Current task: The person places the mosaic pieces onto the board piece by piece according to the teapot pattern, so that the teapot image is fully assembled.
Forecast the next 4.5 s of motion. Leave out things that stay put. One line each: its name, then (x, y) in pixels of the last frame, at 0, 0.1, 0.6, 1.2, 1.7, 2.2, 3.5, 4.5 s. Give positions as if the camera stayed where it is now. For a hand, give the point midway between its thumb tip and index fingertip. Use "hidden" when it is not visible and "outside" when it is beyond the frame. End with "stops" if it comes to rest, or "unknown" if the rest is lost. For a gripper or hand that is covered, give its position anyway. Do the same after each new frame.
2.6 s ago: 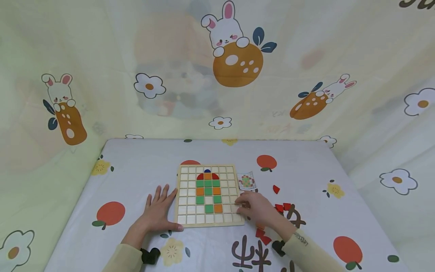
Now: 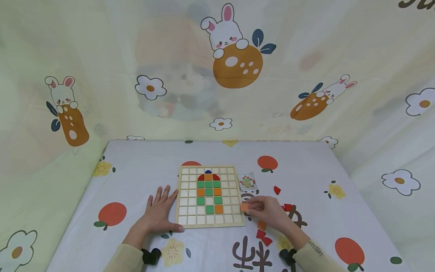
orange square tile: (245, 207) (240, 206) (218, 207) (204, 209) stops
right hand: (253, 206) (248, 205) (226, 205) (213, 208) (211, 208) (210, 208) (236, 199) (269, 219)

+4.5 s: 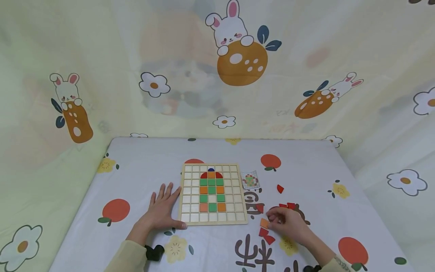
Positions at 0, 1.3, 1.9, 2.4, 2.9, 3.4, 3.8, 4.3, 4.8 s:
orange square tile: (264, 224) (266, 220) (252, 207) (231, 200) (220, 198) (216, 199) (213, 198) stops
right hand: (271, 218) (272, 218) (260, 205) (239, 198) (228, 197) (223, 196) stops

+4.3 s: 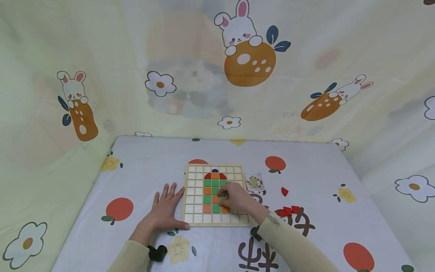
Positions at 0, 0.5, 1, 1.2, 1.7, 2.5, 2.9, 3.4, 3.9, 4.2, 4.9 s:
right hand: (225, 198) (224, 197) (237, 191) (234, 201) (229, 201) (284, 196) (283, 197) (288, 190) (288, 191) (287, 193) (282, 193)

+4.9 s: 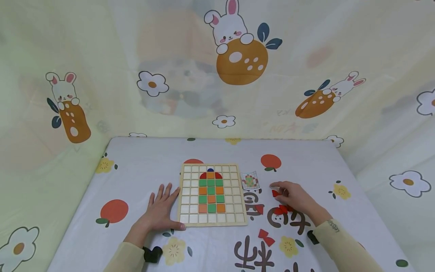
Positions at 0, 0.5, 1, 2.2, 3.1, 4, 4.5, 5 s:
red quarter-circle tile: (275, 193) (276, 192) (253, 183) (228, 182) stops
right hand: (278, 192) (277, 192) (257, 183) (232, 180) (236, 179) (277, 193) (278, 203) (282, 210)

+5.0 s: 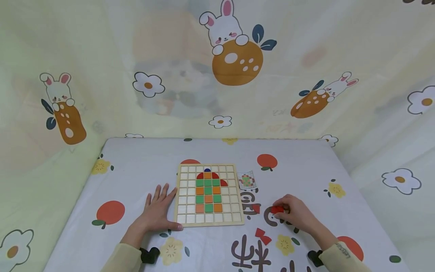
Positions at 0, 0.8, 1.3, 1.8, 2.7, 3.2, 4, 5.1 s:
red quarter-circle tile: (275, 210) (273, 209) (269, 208) (269, 206) (268, 205) (264, 202) (233, 190) (232, 190)
right hand: (278, 209) (276, 209) (274, 205) (271, 206) (272, 205) (268, 200) (240, 189) (240, 187)

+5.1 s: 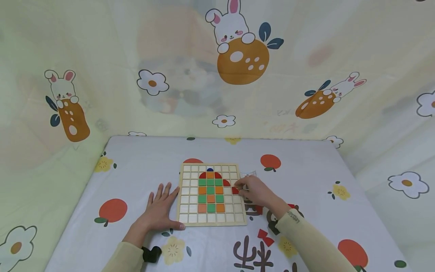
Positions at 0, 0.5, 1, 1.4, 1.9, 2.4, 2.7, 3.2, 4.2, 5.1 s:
red quarter-circle tile: (258, 209) (258, 209) (258, 209) (259, 208) (257, 204) (250, 200) (250, 199) (248, 199) (236, 199) (236, 199)
right hand: (243, 188) (258, 194) (264, 208) (264, 208) (263, 203) (257, 199) (257, 198) (252, 198) (244, 195) (248, 197)

